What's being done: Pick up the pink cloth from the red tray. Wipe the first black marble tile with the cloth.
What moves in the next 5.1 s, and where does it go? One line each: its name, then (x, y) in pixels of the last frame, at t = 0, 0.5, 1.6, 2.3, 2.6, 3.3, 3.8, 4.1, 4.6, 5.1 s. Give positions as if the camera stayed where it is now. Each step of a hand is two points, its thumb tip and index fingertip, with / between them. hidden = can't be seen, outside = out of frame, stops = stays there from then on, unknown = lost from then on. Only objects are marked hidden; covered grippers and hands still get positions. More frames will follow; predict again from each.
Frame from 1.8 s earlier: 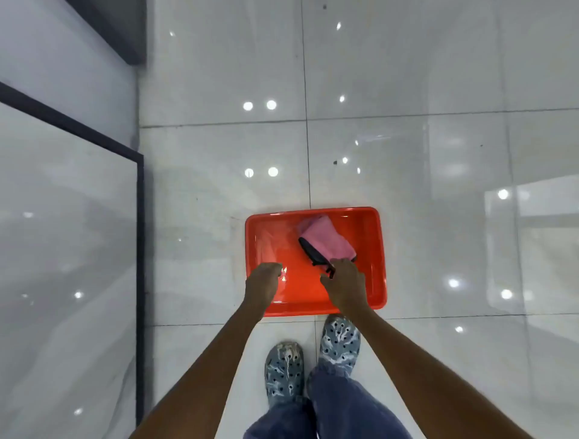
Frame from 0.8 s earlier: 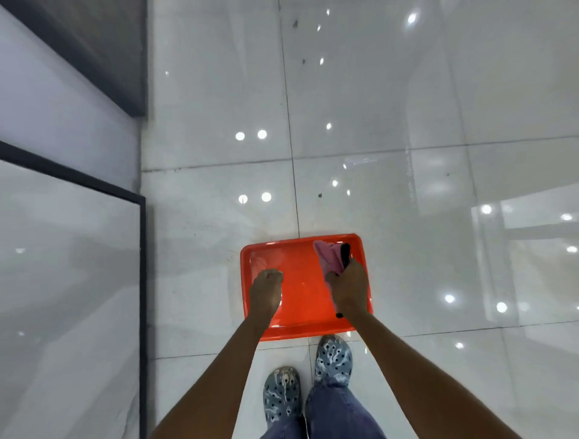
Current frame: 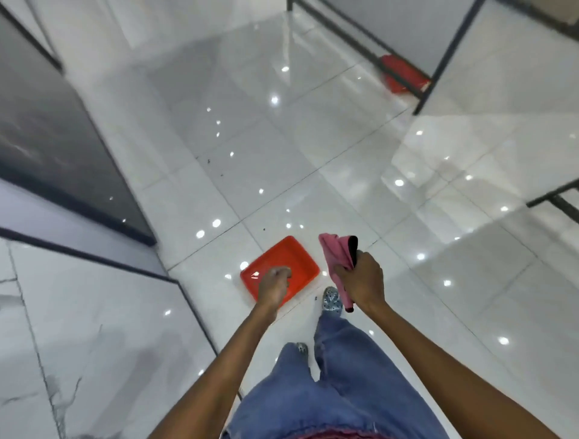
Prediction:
pink cloth with dark edging: (341, 264) (550, 334) outside hidden hidden hidden hidden hidden hidden hidden
left hand: (287, 271)/(293, 272) (472, 288)/(476, 295) outside unknown
right hand: (335, 265)/(343, 267) (546, 332)/(561, 342) outside unknown

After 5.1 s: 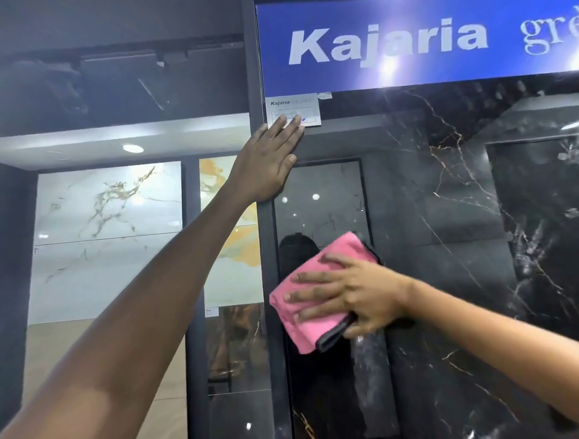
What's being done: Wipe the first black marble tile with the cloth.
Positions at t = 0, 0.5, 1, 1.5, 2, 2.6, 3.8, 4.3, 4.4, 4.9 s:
pink cloth with dark edging: (326, 291) (369, 225) (383, 314) (362, 380) (348, 430) (357, 434) (399, 253) (407, 260) (388, 304) (385, 346)
left hand: (292, 154)/(298, 128) (296, 194)/(291, 162) (296, 198)/(289, 166) (296, 233)/(293, 200) (295, 233)/(292, 199) (296, 235)/(293, 200) (308, 278)/(301, 240) stops
right hand: (324, 309)/(286, 286) (356, 255)/(331, 222) (368, 322)/(341, 286) (364, 417)/(322, 395) outside outside/(318, 424) (368, 291)/(353, 255) (379, 284)/(365, 246) (368, 362)/(343, 324) (362, 379)/(337, 340)

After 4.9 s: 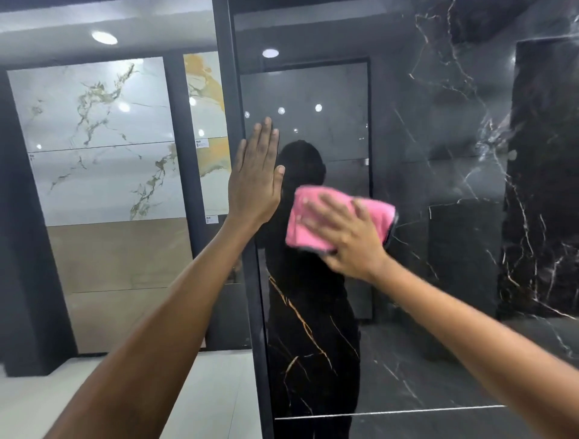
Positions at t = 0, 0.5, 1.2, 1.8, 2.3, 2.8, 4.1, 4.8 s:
pink cloth with dark edging: (339, 220) (378, 189) (402, 209) (391, 286) (362, 263) (321, 348) (407, 379) (414, 258)
left hand: (275, 163)/(269, 125) (292, 219)/(285, 183) (296, 215)/(283, 182) (295, 216)/(283, 184) (289, 254)/(282, 221) (289, 254)/(281, 222) (324, 300)/(305, 273) (324, 305)/(305, 278)
right hand: (317, 245)/(299, 214) (347, 216)/(339, 189) (376, 232)/(368, 200) (367, 306)/(359, 271) (339, 300)/(330, 268) (313, 364)/(288, 344) (404, 378)/(368, 360) (389, 266)/(392, 235)

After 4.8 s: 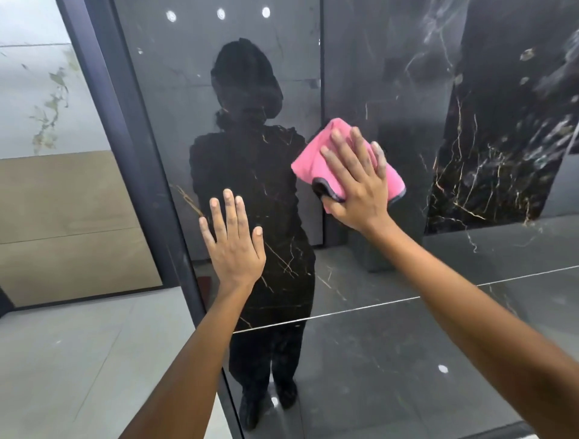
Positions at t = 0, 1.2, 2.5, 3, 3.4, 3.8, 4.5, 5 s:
pink cloth with dark edging: (347, 166) (288, 185) (327, 25) (265, 106) (287, 166) (321, 138) outside outside
left hand: (253, 224)/(229, 195) (204, 163)/(188, 119) (166, 42)/outside (165, 48)/outside (161, 48)/outside outside outside outside
right hand: (322, 176)/(326, 141) (270, 210)/(250, 181) (290, 61)/(283, 0) (240, 136)/(219, 93) (285, 185)/(247, 164) (308, 169)/(277, 130) outside outside

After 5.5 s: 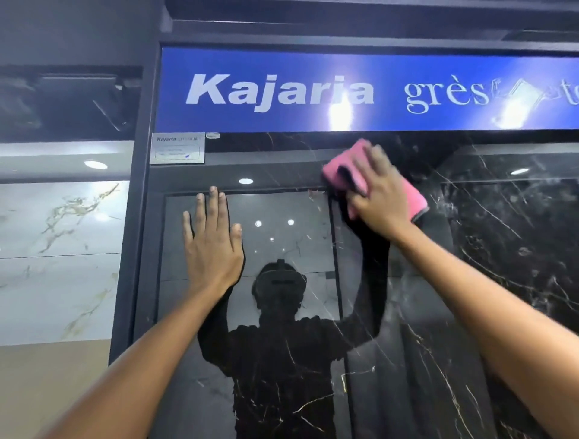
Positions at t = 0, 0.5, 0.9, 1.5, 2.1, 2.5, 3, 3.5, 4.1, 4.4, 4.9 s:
pink cloth with dark edging: (373, 183) (387, 175) (376, 163) (335, 213) (352, 194) (339, 174) (370, 166) (395, 165) (413, 237) (382, 309) (303, 363)
left hand: (233, 224)/(216, 193) (233, 224)/(216, 193) (233, 225)/(215, 193) (250, 218)/(236, 188) (288, 221)/(271, 191) (287, 223)/(270, 192) (288, 223)/(270, 192) (287, 224)/(270, 193) (263, 288)/(241, 256) (259, 288)/(239, 256) (205, 298)/(192, 263)
right hand: (352, 187)/(357, 154) (359, 171)/(388, 139) (350, 152)/(380, 131) (309, 223)/(319, 190) (336, 209)/(325, 173) (323, 189)/(314, 150) (363, 167)/(369, 134) (375, 170)/(376, 132) (398, 255)/(387, 216) (362, 312)/(346, 273) (299, 400)/(260, 372)

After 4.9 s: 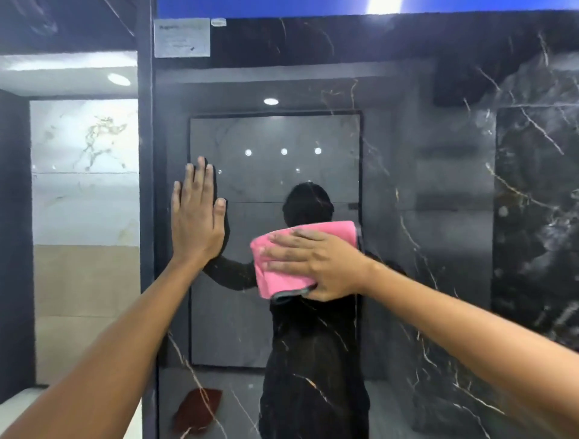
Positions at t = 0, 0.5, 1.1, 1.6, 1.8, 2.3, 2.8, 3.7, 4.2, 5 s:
pink cloth with dark edging: (303, 258) (303, 268) (342, 356) (412, 327) (403, 355) (377, 428) (347, 431) (432, 308) (377, 337) outside
left hand: (216, 197)/(204, 165) (217, 199)/(205, 165) (252, 232)/(236, 200) (283, 269)/(265, 239) (282, 269)/(265, 238) (282, 269)/(266, 237) (280, 300)/(268, 266) (279, 342)/(263, 309) (278, 343)/(262, 311) (258, 399)/(248, 367)
right hand: (298, 286)/(264, 261) (293, 309)/(264, 279) (348, 372)/(306, 352) (392, 352)/(371, 314) (398, 379)/(363, 347) (375, 424)/(337, 404) outside/(309, 429) (402, 332)/(396, 298) (358, 355)/(348, 323) outside

